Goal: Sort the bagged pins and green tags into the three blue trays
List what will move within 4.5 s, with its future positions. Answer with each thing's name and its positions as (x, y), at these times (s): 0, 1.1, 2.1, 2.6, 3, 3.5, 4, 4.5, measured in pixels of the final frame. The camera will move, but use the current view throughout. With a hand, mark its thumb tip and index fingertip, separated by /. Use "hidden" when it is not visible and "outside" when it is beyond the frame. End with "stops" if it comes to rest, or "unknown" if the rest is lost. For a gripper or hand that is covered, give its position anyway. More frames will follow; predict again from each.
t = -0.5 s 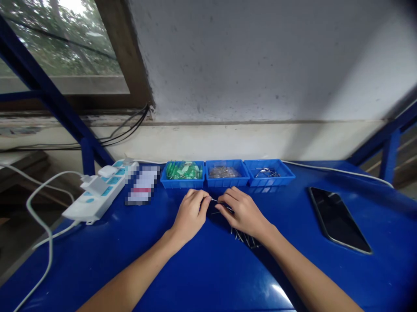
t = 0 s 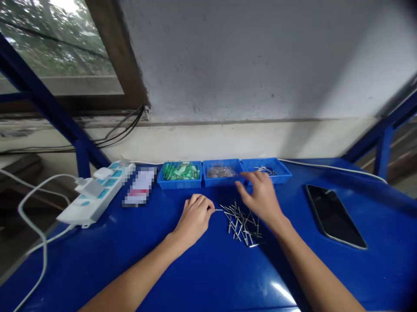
thin metal pin: hidden (221, 210) (220, 193) hidden hidden hidden hidden hidden
thin metal pin: hidden hidden hidden (223, 209) (218, 196) hidden hidden hidden
left hand: (213, 208)/(212, 212) (214, 205)/(216, 207) (213, 202)/(215, 205) (215, 207)/(216, 211) (212, 201)/(216, 203) (217, 214)/(218, 212) (214, 211)/(216, 213) (211, 204)/(211, 213)
right hand: (240, 183)/(241, 176) (248, 179)/(248, 174) (231, 193)/(230, 196) (228, 194)/(228, 188) (228, 193)/(228, 195) (234, 187)/(234, 186) (226, 193)/(230, 203) (222, 207)/(221, 201)

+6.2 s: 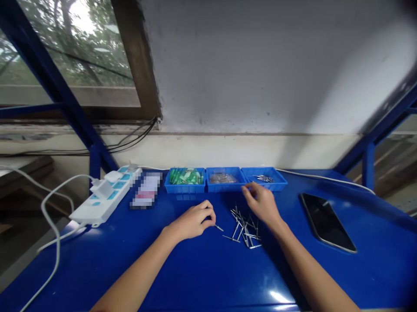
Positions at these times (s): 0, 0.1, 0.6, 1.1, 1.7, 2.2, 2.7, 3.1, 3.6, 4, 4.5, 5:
pile of metal pins: (246, 229) (246, 229) (246, 229) (246, 229) (227, 221) (224, 206) stops
thin metal pin: (218, 227) (219, 220) (215, 210) (258, 178) hidden hidden hidden hidden hidden hidden hidden hidden
left hand: (214, 221)/(214, 225) (213, 215)/(214, 218) (210, 207)/(214, 207) (218, 214)/(214, 227) (210, 201)/(214, 212) (207, 197)/(212, 199) (208, 208)/(207, 210) (211, 208)/(211, 213) (202, 202)/(202, 200) (213, 208)/(218, 206) (212, 205)/(213, 214) (211, 204)/(213, 207)
right hand: (245, 188)/(244, 190) (227, 200)/(227, 200) (220, 215)/(219, 213) (262, 179)/(271, 171) (219, 224)/(217, 202) (220, 213)/(221, 213) (219, 211)/(219, 210) (221, 212)/(218, 208) (226, 202)/(226, 210) (230, 199)/(231, 210) (223, 208)/(224, 210) (236, 202)/(233, 202)

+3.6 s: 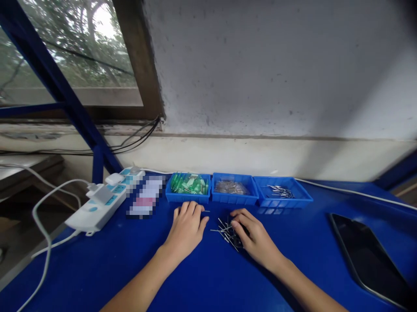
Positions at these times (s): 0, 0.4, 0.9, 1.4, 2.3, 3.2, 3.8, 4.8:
thin metal pin: hidden hidden hidden hidden (223, 235) (236, 222) hidden hidden
left hand: (206, 217)/(205, 213) (218, 228)/(223, 225) (217, 225)/(217, 236) (215, 222)/(218, 227) (214, 224)/(212, 238) (212, 220)/(215, 228) (209, 219)/(216, 208) (223, 230)/(221, 243)
right hand: (234, 222)/(233, 231) (239, 218)/(240, 232) (230, 231)/(230, 233) (246, 225)/(243, 225) (230, 240)/(224, 230) (250, 226)/(246, 225) (234, 230)/(229, 212) (233, 240)/(232, 242)

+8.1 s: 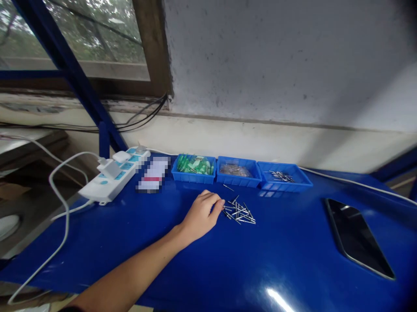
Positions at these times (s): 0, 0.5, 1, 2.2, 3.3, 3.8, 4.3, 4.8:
left hand: (223, 201)/(221, 212) (223, 201)/(221, 212) (221, 199)/(219, 210) (220, 206)/(221, 210) (224, 201)/(224, 209) (221, 210)/(223, 217) (220, 203)/(225, 200) (229, 210)/(228, 211)

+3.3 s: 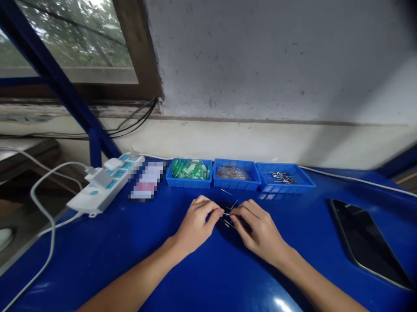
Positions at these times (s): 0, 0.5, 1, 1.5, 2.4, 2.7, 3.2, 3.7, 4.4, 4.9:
thin metal pin: hidden hidden hidden hidden (231, 226) (228, 224) (225, 214) (226, 212) hidden hidden
left hand: (220, 209)/(220, 218) (218, 218)/(220, 226) (216, 211)/(221, 208) (226, 219)/(225, 220) (222, 222)/(223, 227) (219, 219)/(221, 222) (218, 212)/(219, 216) (218, 208)/(220, 215) (212, 204)/(222, 202) (226, 207)/(231, 203)
right hand: (234, 219)/(230, 219) (261, 193)/(262, 183) (236, 218)/(231, 218) (236, 220)/(237, 229) (255, 198)/(257, 202) (234, 218)/(232, 217) (235, 218)/(231, 218) (233, 220)/(230, 217) (239, 207)/(236, 198) (238, 212)/(234, 207)

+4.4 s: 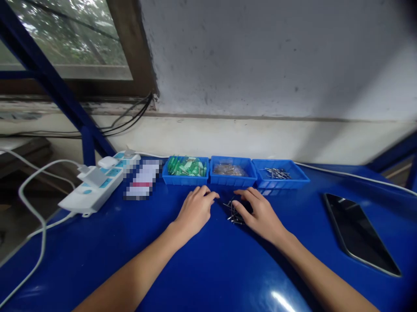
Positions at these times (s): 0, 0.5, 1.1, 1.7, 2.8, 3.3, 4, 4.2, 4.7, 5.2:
thin metal pin: hidden hidden hidden hidden (221, 203) (229, 199) (279, 174) hidden hidden hidden
thin metal pin: hidden hidden hidden hidden hidden hidden (227, 208) (225, 206) (230, 204) (231, 199)
left hand: (209, 201)/(218, 198) (222, 202)/(227, 198) (227, 205)/(226, 199) (224, 202)/(225, 205) (214, 200)/(215, 204) (222, 200)/(224, 202) (221, 207)/(223, 207) (219, 203)/(219, 207) (221, 197)/(220, 204) (224, 201)/(226, 199)
right hand: (234, 202)/(232, 194) (234, 207)/(230, 202) (238, 205)/(236, 209) (239, 201)/(238, 206) (241, 199)/(238, 190) (240, 201)/(237, 204) (280, 176)/(287, 168) (253, 190)/(251, 183) (239, 203)/(236, 201) (241, 202)/(238, 205)

